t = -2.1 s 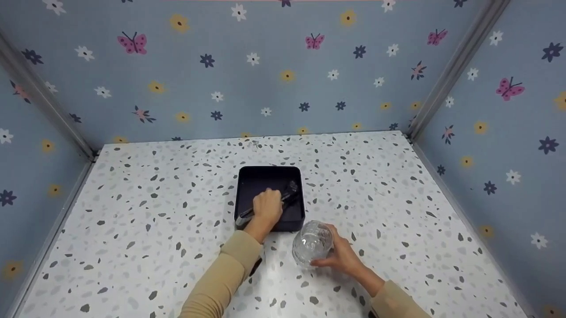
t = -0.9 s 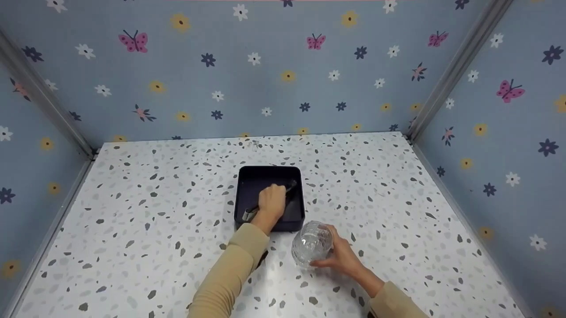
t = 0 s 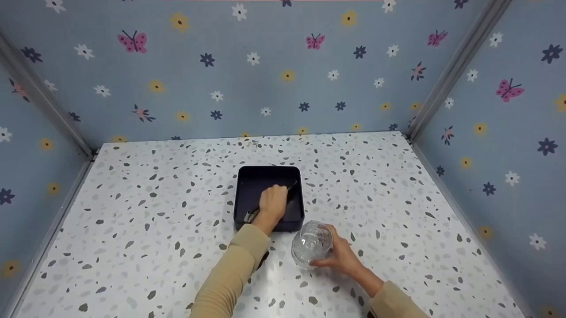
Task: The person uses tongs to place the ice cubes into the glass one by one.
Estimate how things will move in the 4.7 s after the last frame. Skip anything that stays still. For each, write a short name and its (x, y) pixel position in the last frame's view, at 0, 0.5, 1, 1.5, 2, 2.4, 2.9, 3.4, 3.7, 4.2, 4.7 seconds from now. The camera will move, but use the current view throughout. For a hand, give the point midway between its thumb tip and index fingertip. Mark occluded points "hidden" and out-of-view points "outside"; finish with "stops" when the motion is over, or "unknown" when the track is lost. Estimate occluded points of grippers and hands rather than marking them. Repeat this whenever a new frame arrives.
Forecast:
metal tongs: (272, 201) (268, 201) (265, 197) (264, 202) (268, 215) (270, 226) (271, 236) (270, 235) (266, 231) (264, 222) (262, 214)
clear ice cube: hidden hidden (289, 181) (292, 183) (304, 195) (310, 206) (313, 217) hidden hidden hidden hidden
left hand: (276, 190) (270, 190) (265, 190) (266, 195) (272, 208) (276, 221) (278, 229) (276, 226) (271, 221) (268, 211) (265, 202)

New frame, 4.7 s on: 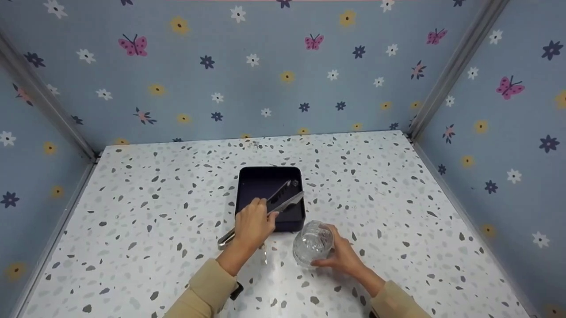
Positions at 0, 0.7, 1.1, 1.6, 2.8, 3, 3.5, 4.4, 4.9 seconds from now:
metal tongs: (263, 215) (263, 206) (266, 203) (269, 203) (274, 202) (274, 201) (272, 199) (268, 199) (267, 199)
left hand: (266, 203) (265, 198) (267, 194) (272, 193) (277, 188) (277, 188) (274, 186) (269, 187) (268, 190)

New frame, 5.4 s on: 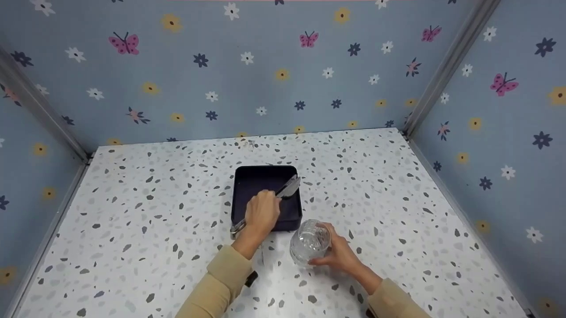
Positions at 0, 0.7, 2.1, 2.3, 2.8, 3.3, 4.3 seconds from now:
metal tongs: (267, 204) (268, 225) (264, 237) (256, 236) (231, 231) (212, 227) (205, 229)
clear ice cube: (294, 181) (306, 200) hidden hidden hidden hidden hidden
left hand: (270, 195) (274, 217) (268, 228) (260, 226) (235, 220) (214, 214) (200, 218)

